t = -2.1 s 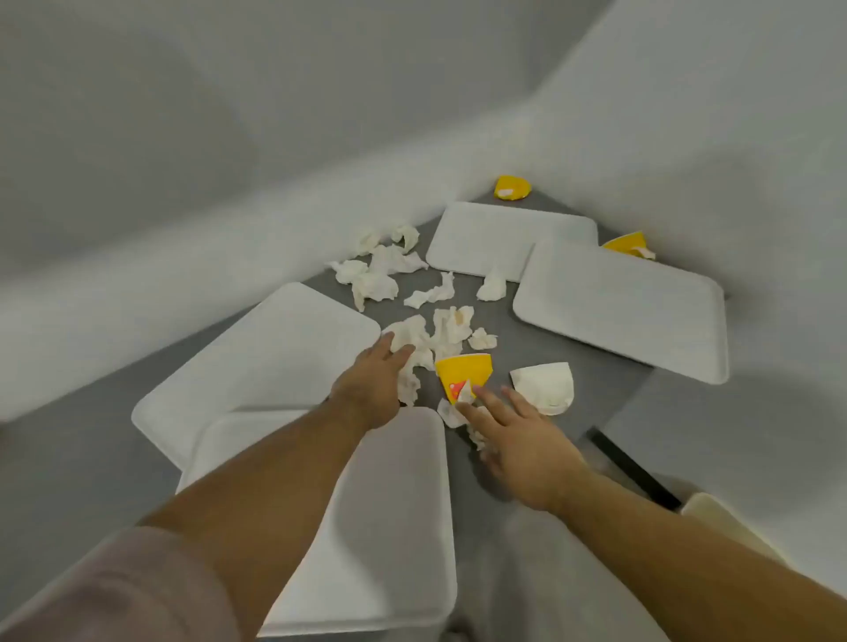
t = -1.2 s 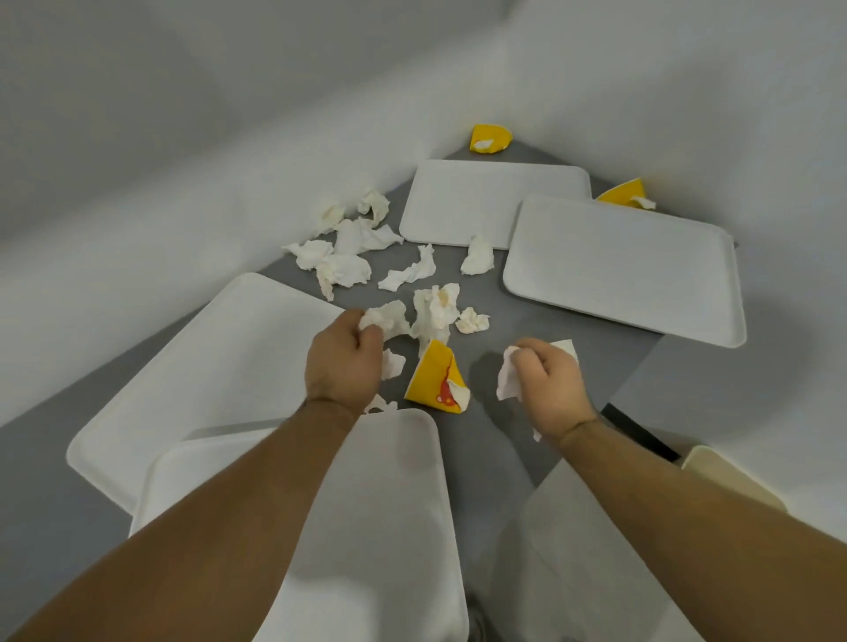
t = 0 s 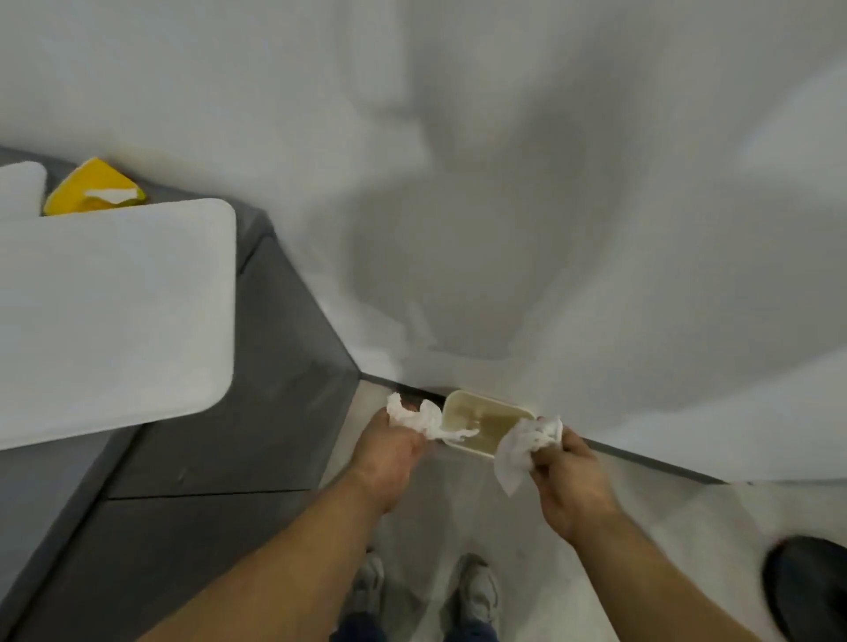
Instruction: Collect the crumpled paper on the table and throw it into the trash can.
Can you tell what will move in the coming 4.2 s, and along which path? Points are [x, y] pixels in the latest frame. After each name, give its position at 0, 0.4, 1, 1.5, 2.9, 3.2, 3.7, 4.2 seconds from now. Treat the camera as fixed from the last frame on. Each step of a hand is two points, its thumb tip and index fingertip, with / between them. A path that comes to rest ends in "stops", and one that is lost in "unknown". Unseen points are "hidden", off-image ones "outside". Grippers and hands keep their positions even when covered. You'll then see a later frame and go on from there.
crumpled white paper: [423, 418] [461, 420] [467, 421] hidden hidden hidden hidden hidden
crumpled white paper: [523, 447] [511, 434] [486, 430] hidden hidden hidden hidden hidden
left hand: [421, 445]/[420, 416] [464, 425]/[455, 423] [450, 438]/[453, 434] [333, 427]/[337, 420] outside outside outside outside
right hand: [531, 462]/[532, 427] [512, 441]/[518, 434] [507, 430]/[502, 426] [415, 366]/[401, 369] outside outside outside outside

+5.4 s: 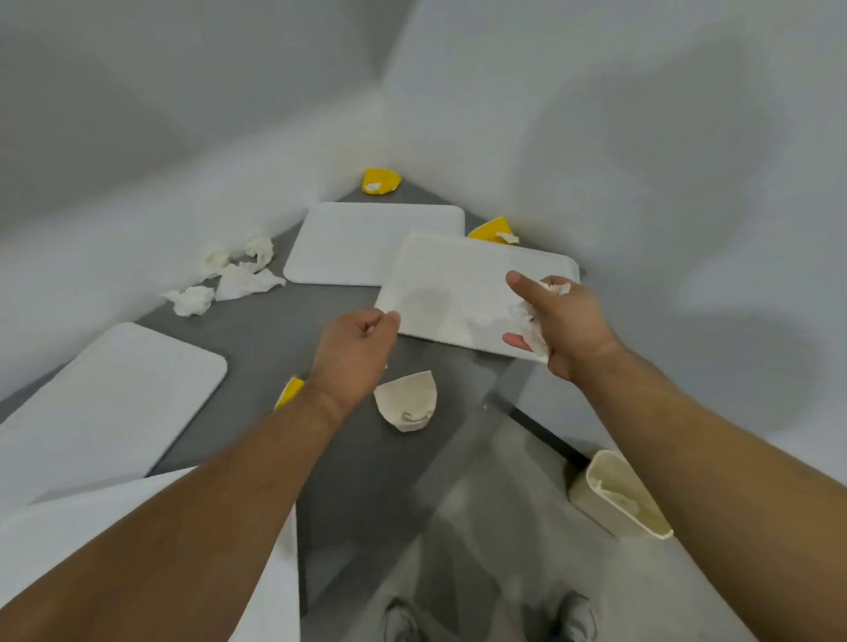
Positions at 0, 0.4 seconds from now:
bunch of crumpled white paper: [535, 322] [797, 401]
left hand: [396, 315]/[385, 349] [667, 403]/[668, 359]
right hand: [507, 277]/[524, 289] [770, 397]/[776, 389]

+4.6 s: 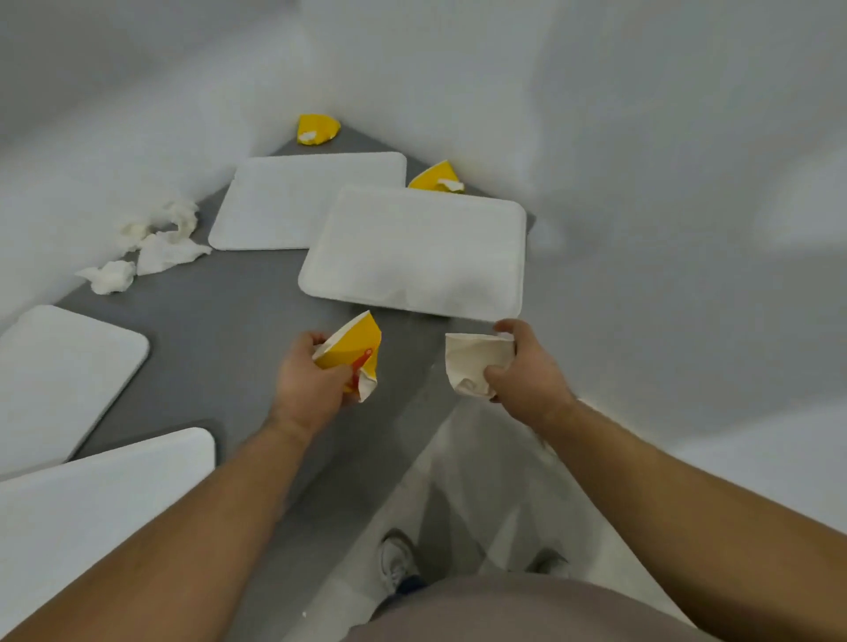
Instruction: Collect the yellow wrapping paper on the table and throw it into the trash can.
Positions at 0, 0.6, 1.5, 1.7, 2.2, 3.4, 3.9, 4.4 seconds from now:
yellow wrapping paper with red print: [352, 353] [569, 414] [587, 436] stops
flattened white paper cup: [476, 363] [689, 469] [632, 435] [632, 435] hidden hidden hidden hidden
left hand: [351, 371]/[336, 344] [588, 408]/[588, 392] [598, 424]/[595, 419] [595, 417]/[597, 426] [570, 367]/[564, 380] [88, 319]/[85, 274] [119, 288]/[139, 225] [116, 290]/[107, 281]
right hand: [493, 373]/[496, 328] [701, 484]/[708, 468] [647, 453]/[646, 453] [650, 443]/[648, 440] [675, 345]/[669, 340] [243, 298]/[235, 295] [186, 255]/[184, 239] [155, 266]/[150, 238]

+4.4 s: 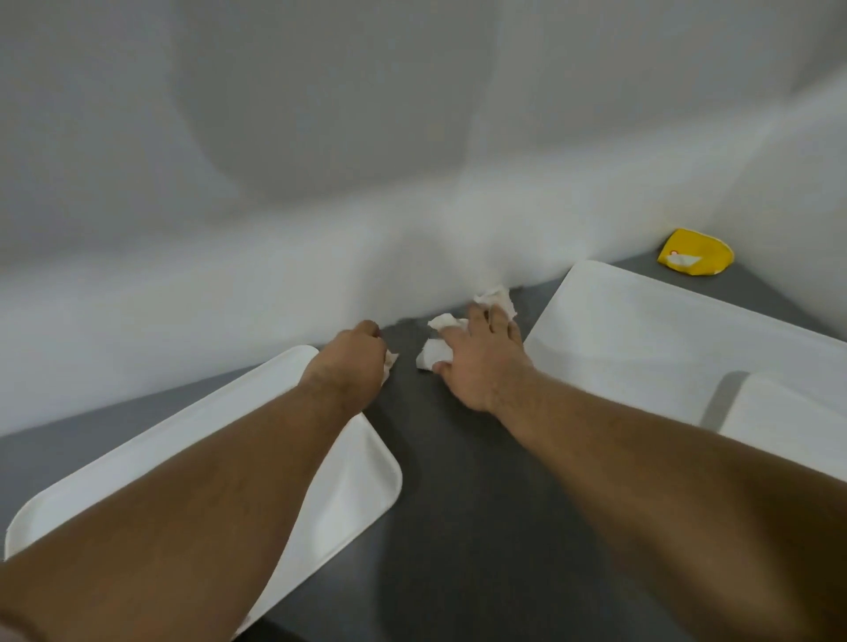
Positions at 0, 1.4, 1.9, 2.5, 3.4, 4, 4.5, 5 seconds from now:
crumpled white paper: [389, 361] [359, 415] outside hidden outside outside hidden hidden
bunch of crumpled white paper: [447, 339] [491, 430] outside hidden outside outside hidden hidden
left hand: [383, 369]/[378, 350] [367, 405]/[380, 405] outside/[794, 625] unknown
right hand: [438, 361]/[445, 319] [479, 436]/[482, 446] outside unknown

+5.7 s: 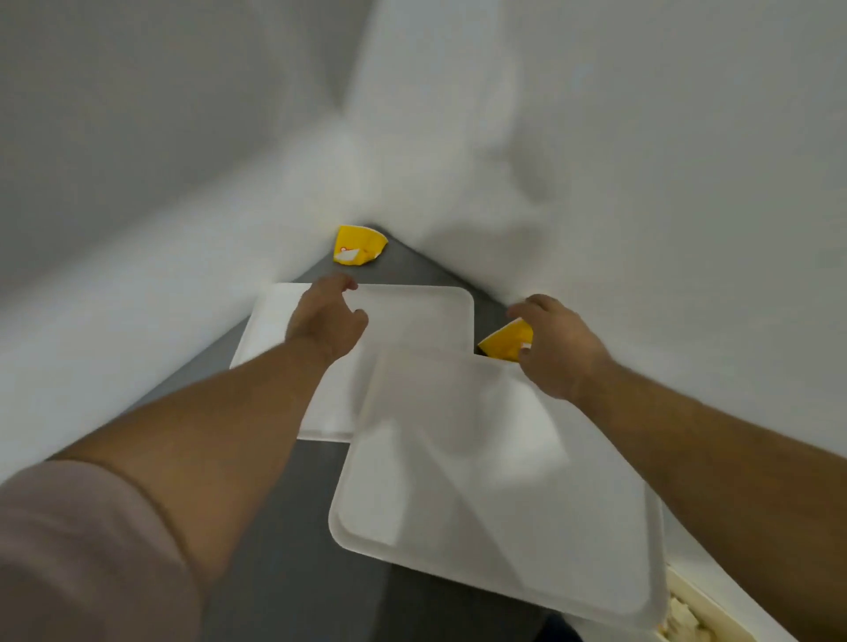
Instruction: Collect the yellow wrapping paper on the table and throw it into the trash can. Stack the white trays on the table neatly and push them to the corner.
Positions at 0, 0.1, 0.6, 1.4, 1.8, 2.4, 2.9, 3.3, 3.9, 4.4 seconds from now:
yellow wrapping paper: [359, 245] [359, 245] [373, 246] [445, 276] [675, 426] outside outside outside hidden hidden
yellow wrapping paper: [508, 342] [508, 342] [503, 329] [605, 372] outside outside outside outside hidden hidden
left hand: [360, 312]/[352, 286] [368, 300]/[360, 269] [360, 261]/[359, 255] [432, 292]/[431, 281] [669, 462]/[680, 441] outside outside outside outside outside
right hand: [533, 353]/[512, 311] [532, 352]/[511, 308] [515, 336]/[510, 315] [601, 389]/[608, 347] outside outside outside outside outside outside

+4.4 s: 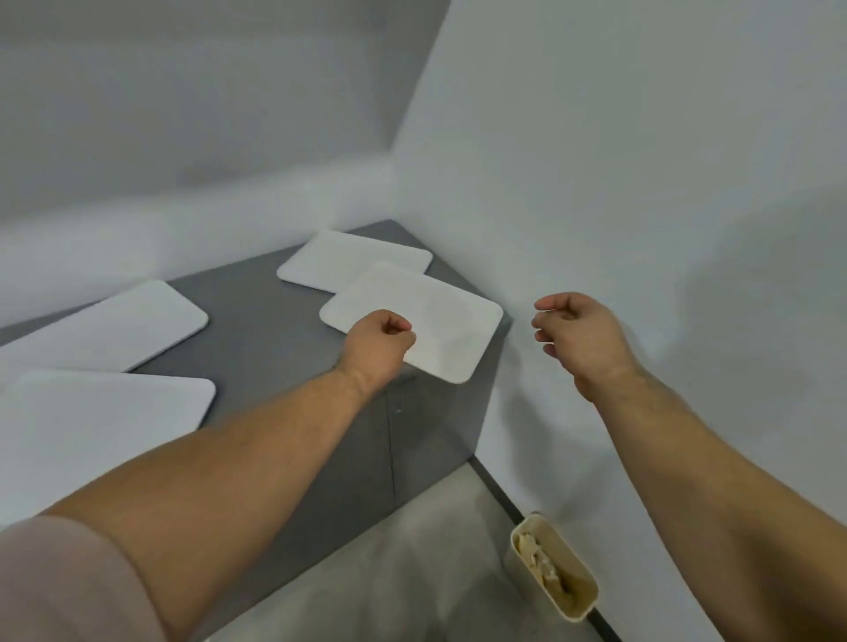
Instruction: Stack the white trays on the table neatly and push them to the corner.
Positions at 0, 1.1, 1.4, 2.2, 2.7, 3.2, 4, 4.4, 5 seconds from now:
white tray: [86, 424] [48, 452] [59, 454] [99, 414] [199, 389] [223, 377] [224, 367] stops
left hand: [410, 337]/[409, 331] outside outside [18, 401]/[37, 419] [106, 423]/[120, 423] [127, 408]/[130, 407] [130, 392]/[130, 387] [64, 373]/[57, 376] outside
right hand: [541, 320]/[538, 310] [235, 384]/[232, 379] [188, 384]/[186, 379] [240, 376]/[283, 369] [277, 371]/[311, 341] [291, 371]/[311, 353] [291, 359]/[304, 345] [276, 352]/[281, 347] [222, 351]/[241, 336]

